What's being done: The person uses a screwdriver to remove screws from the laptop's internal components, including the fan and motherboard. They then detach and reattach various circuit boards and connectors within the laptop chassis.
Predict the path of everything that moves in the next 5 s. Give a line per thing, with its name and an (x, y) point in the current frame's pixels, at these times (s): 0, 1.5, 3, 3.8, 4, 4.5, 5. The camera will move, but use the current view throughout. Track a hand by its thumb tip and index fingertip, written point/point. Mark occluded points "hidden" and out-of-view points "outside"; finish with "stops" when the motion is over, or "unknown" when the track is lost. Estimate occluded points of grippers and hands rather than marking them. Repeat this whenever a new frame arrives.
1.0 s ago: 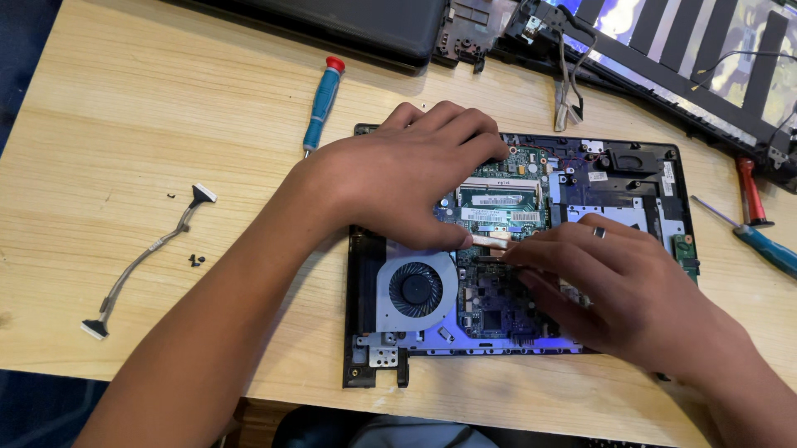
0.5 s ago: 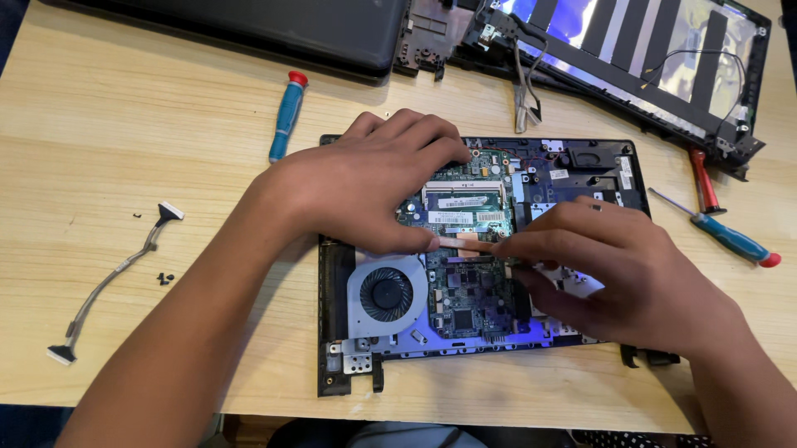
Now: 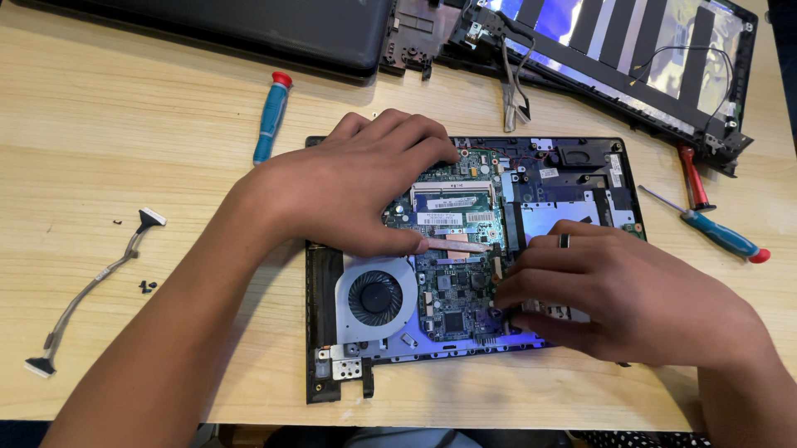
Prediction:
small green circuit board: (633, 233) (578, 268) (606, 271) (571, 284) (573, 278) (577, 284) (580, 283)
right hand: (513, 324)/(499, 301) (555, 233)/(549, 231) (565, 279)/(530, 250) (554, 300)/(544, 275) (572, 296)/(548, 266) (569, 301)/(555, 282) (574, 303)/(556, 283)

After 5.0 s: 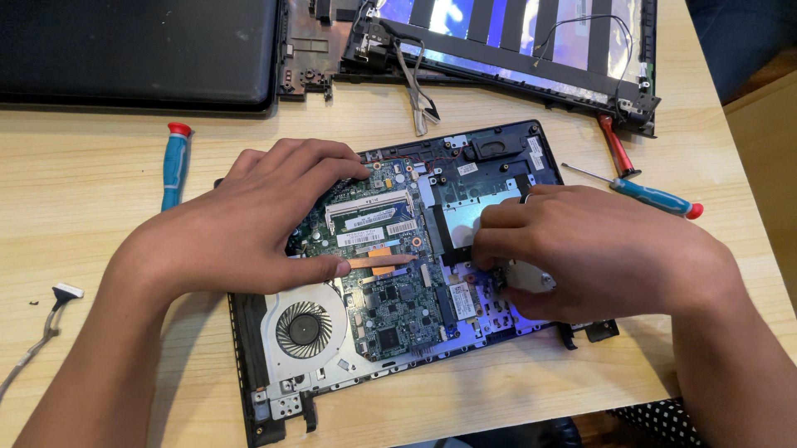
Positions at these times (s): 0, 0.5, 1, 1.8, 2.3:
small green circuit board: (506, 274) (522, 263) (529, 254) (523, 271) (521, 274)
right hand: (504, 294)/(487, 277) (523, 284)/(506, 259) (522, 274)/(503, 249) (507, 287)/(481, 265) (506, 295)/(483, 265)

